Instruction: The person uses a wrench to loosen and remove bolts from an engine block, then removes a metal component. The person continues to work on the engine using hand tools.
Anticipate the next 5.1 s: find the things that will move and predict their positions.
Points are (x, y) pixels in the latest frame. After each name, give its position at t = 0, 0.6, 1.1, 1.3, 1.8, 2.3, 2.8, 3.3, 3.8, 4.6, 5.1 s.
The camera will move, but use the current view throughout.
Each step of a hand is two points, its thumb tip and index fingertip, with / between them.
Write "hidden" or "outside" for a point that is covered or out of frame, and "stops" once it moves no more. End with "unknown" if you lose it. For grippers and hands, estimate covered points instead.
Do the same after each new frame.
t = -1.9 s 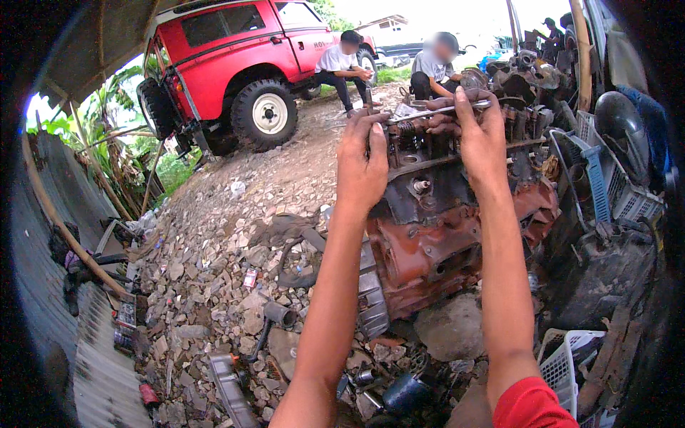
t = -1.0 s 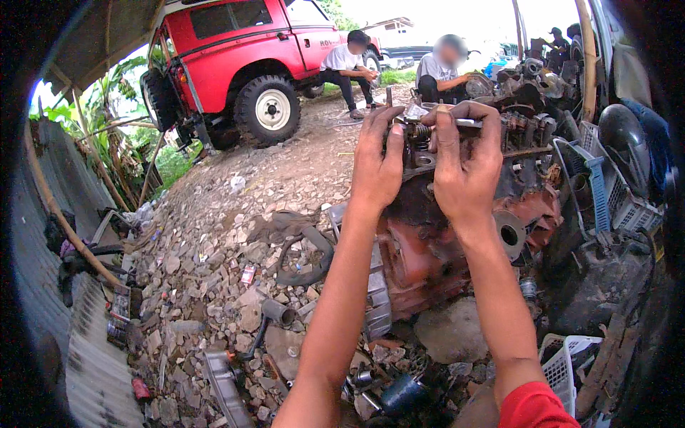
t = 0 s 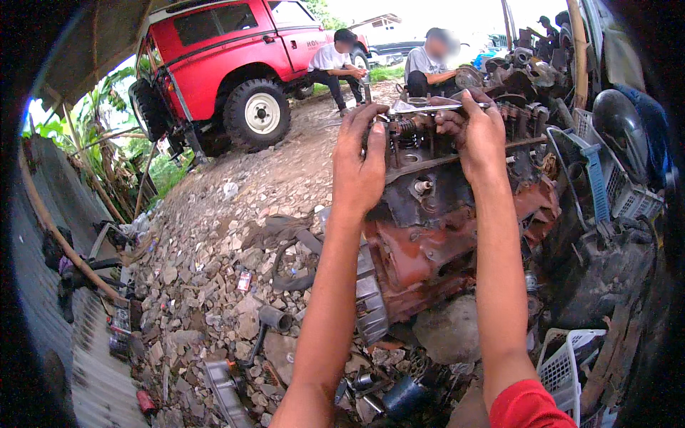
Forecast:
silver combination wrench: (435, 109) (430, 105) (438, 125) (418, 130) (433, 116) (442, 104) (432, 104) (435, 108) (424, 107) (461, 105) (433, 110)
right hand: (466, 90)/(457, 90) (451, 83)/(444, 82) (426, 114)/(442, 95) (401, 124)/(412, 104) (424, 109)/(435, 100) (468, 89)/(459, 89) (456, 86)/(440, 89) (460, 87)/(445, 92) (417, 102)/(427, 91) (443, 90)/(455, 83) (472, 94)/(453, 94)

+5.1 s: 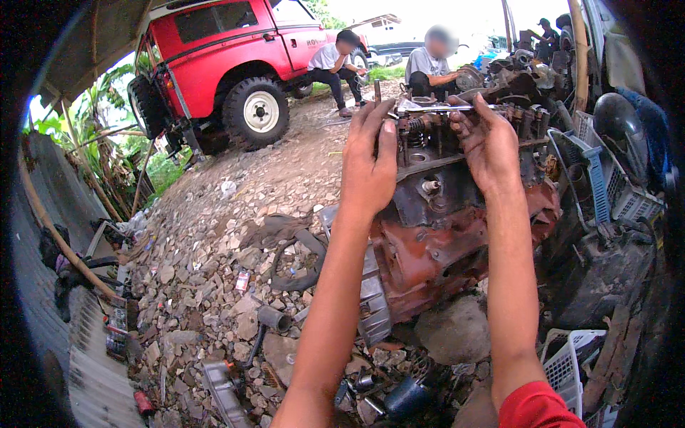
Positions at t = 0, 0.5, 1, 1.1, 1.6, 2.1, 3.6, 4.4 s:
silver combination wrench: (440, 109) (444, 105) (450, 115) (449, 118) (494, 92) (478, 117) (415, 95) (473, 81)
left hand: (389, 123)/(393, 107) (386, 124)/(388, 110) (387, 124)/(387, 110) (386, 123)/(387, 110) (377, 120)/(360, 105) (407, 141)/(376, 131) stops
right hand: (479, 95)/(460, 93) (475, 84)/(454, 86) (463, 105)/(469, 99) (465, 115)/(469, 110) (509, 96)/(507, 94) (494, 97)/(488, 100) (396, 108)/(413, 104) (451, 63)/(454, 79)

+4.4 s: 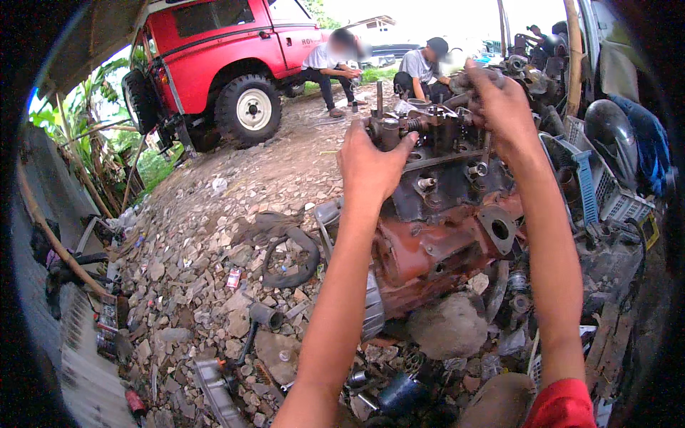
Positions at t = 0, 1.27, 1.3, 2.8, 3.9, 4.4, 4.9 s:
silver combination wrench: (471, 86) (484, 126) (486, 125) (466, 76) (454, 108) (461, 113) (458, 107)
right hand: (451, 68)/(452, 83) (484, 113)/(462, 132) (489, 111)/(468, 130) (461, 62)/(468, 79) (487, 91)/(490, 91) (491, 98)/(453, 118) (502, 74)/(471, 96)

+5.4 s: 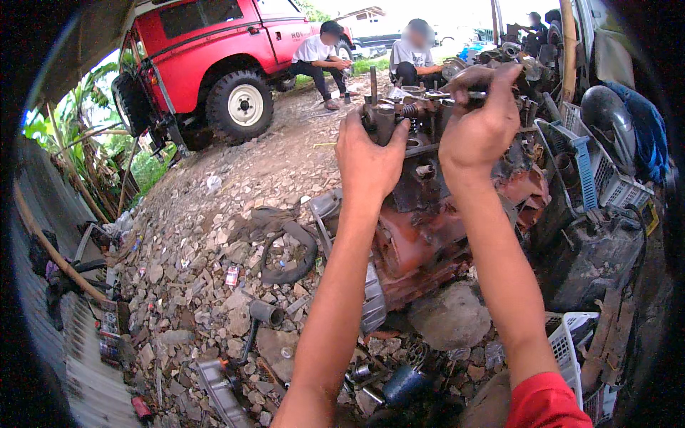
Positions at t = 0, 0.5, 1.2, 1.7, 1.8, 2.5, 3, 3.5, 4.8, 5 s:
silver combination wrench: (462, 95) (474, 81) (465, 100) (462, 95) (461, 94) (458, 90) (459, 87) (461, 99) (430, 112) (425, 111)
left hand: (401, 125)/(373, 115) (400, 124)/(371, 113) (396, 123)/(371, 115) (392, 132)/(371, 118) (393, 132)/(369, 118) (400, 127)/(371, 116) (402, 124)/(368, 117) (400, 135)/(366, 121) (394, 153)/(357, 133) (394, 152)/(356, 131)
right hand: (505, 66)/(456, 77) (540, 61)/(519, 70) (526, 77)/(507, 93) (371, 63)/(371, 100) (399, 53)/(386, 94) (512, 66)/(503, 71) (499, 58)/(490, 62) (485, 88)/(478, 88) (438, 117)/(422, 110) (438, 117)/(423, 110)

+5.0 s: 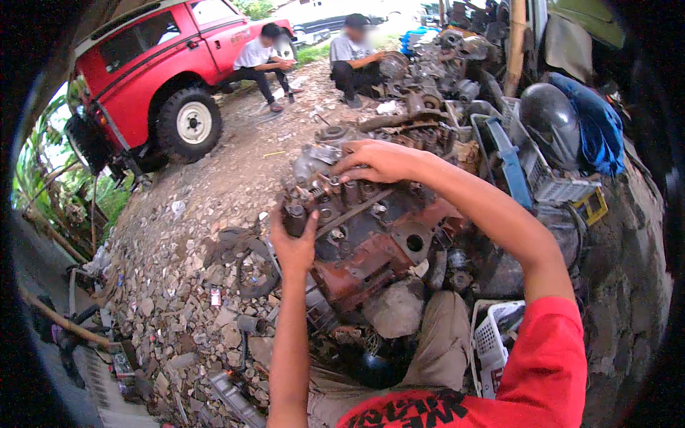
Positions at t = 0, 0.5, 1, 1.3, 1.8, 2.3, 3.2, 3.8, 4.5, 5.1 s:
silver combination wrench: (337, 178) (320, 178) (317, 195) (319, 194) (325, 189) (315, 177) (336, 175) (329, 197) (318, 166) (307, 176)
right hand: (347, 183)/(337, 174) (330, 180)/(320, 170) (327, 200)/(329, 195) (333, 194)/(315, 190) (336, 191)/(322, 187) (324, 171)/(312, 168) (353, 181)/(346, 171) (348, 209)/(356, 201) (297, 151)/(319, 148) (259, 142)/(268, 156)

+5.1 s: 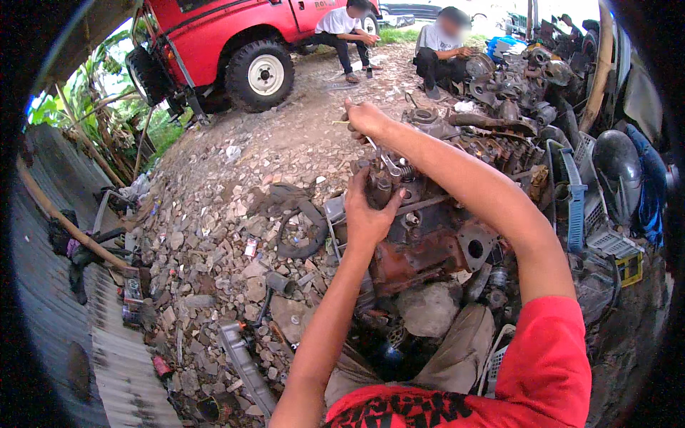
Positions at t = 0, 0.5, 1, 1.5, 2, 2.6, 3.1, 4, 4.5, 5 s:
silver combination wrench: (380, 153) (362, 160) (406, 141) (426, 168) (423, 187) (423, 161) (380, 148) (369, 90) (415, 145) (417, 141)
left hand: (398, 192)/(367, 169) (392, 193)/(361, 170) (393, 193)/(361, 172) (391, 188)/(367, 164) (390, 180)/(383, 161) (394, 181)/(381, 168) (398, 182)/(371, 171) (397, 180)/(370, 167) stops
right hand: (338, 106)/(343, 123) (315, 137)/(325, 156) (427, 99)/(423, 105) (458, 161)/(459, 160) (440, 190)/(450, 190) (440, 146)/(454, 135) (360, 123)/(369, 123) (366, 93)/(375, 103) (396, 110)/(402, 110) (438, 121)/(442, 124)

